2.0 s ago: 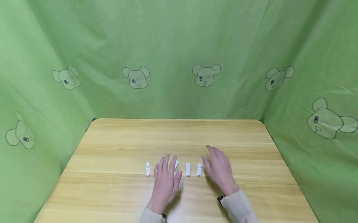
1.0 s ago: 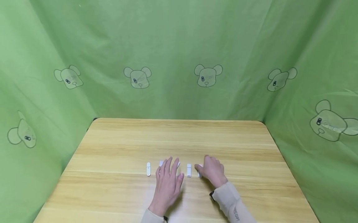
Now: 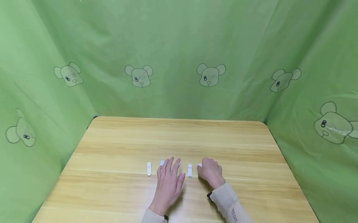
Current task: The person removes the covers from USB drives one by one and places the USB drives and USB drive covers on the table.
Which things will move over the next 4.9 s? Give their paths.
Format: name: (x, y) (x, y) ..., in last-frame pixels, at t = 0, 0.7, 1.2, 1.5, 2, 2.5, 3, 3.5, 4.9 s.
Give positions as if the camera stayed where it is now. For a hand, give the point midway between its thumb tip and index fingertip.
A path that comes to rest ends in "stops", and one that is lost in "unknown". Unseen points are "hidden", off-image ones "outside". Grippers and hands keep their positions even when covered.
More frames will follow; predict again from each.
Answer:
white USB drive: (200, 164) (200, 156) (195, 156) (193, 158) (190, 163) (188, 163) (187, 163) (186, 163) (199, 161)
white USB drive cover: (200, 165) (199, 152) (192, 152) (190, 153) (187, 158) (185, 159) (185, 158) (184, 159) (154, 139)
left hand: (190, 165) (193, 161) (196, 157) (197, 156) (195, 156) (195, 156) (194, 156) (193, 156) (164, 141)
right hand: (209, 167) (207, 154) (202, 154) (199, 156) (196, 163) (193, 166) (193, 166) (193, 167) (207, 168)

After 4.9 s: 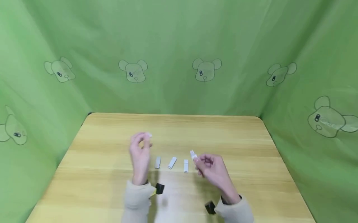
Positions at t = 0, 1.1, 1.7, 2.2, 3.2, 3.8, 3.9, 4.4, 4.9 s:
white USB drive: (194, 157) (202, 137) (204, 128) (205, 130) (202, 139) stops
white USB drive cover: (149, 135) (181, 147) stops
left hand: (160, 137) (189, 146) (189, 147) stops
right hand: (203, 163) (211, 138) (214, 129) (214, 131) (212, 139) (212, 139) (212, 139) (212, 140) (215, 136)

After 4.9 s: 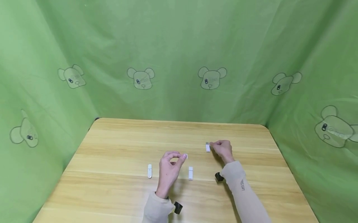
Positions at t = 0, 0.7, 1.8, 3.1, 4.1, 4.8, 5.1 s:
white USB drive cover: (186, 155) (193, 149) hidden hidden (203, 146) stops
left hand: (194, 156) (200, 147) (210, 145) (209, 146) (205, 132) (194, 145) (190, 151)
right hand: (220, 144) (223, 137) (228, 151) (229, 165) (230, 161) (223, 158) (218, 156)

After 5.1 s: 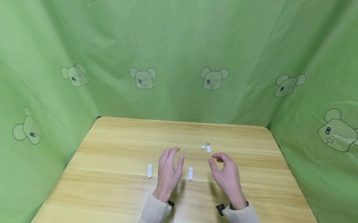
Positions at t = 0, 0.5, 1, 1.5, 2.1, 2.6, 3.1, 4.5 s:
white USB drive: (191, 175) (191, 175) (191, 175) (190, 175) (192, 172) (193, 167) (197, 161) (187, 162)
white USB drive cover: (191, 169) (191, 169) (191, 169) (191, 169) (191, 169) (191, 164) (193, 157) (184, 157)
left hand: (190, 152) (189, 160) (189, 163) (189, 165) (190, 167) (190, 166) (192, 161) (194, 158)
right hand: (219, 157) (209, 156) (203, 161) (201, 173) (201, 174) (203, 167) (204, 160) (193, 165)

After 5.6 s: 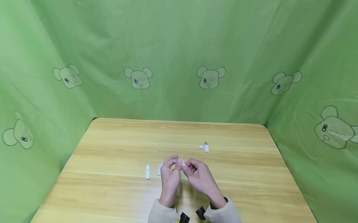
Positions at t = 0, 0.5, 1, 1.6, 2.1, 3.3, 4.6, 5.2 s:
white USB drive: (184, 165) (186, 174) (189, 160) (202, 142) (199, 142) (196, 148) stops
white USB drive cover: (181, 161) (152, 144) (167, 152) (173, 158) (175, 160) (177, 162) stops
left hand: (191, 161) (163, 145) (176, 152) (182, 158) (184, 160) stops
right hand: (192, 169) (194, 178) (198, 164) (211, 145) (208, 145) (206, 151) (202, 151) (213, 138)

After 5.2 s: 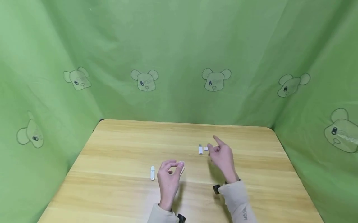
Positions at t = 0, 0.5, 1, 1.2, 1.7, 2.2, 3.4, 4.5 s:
white USB drive cover: (183, 163) (189, 157) hidden hidden hidden hidden (196, 149) (196, 149)
left hand: (191, 163) (197, 156) (200, 150) (201, 149) (204, 150) (202, 149) (200, 145) (186, 159)
right hand: (218, 140) (225, 142) (221, 151) (219, 156) (221, 164) (220, 166) (222, 165) (202, 163)

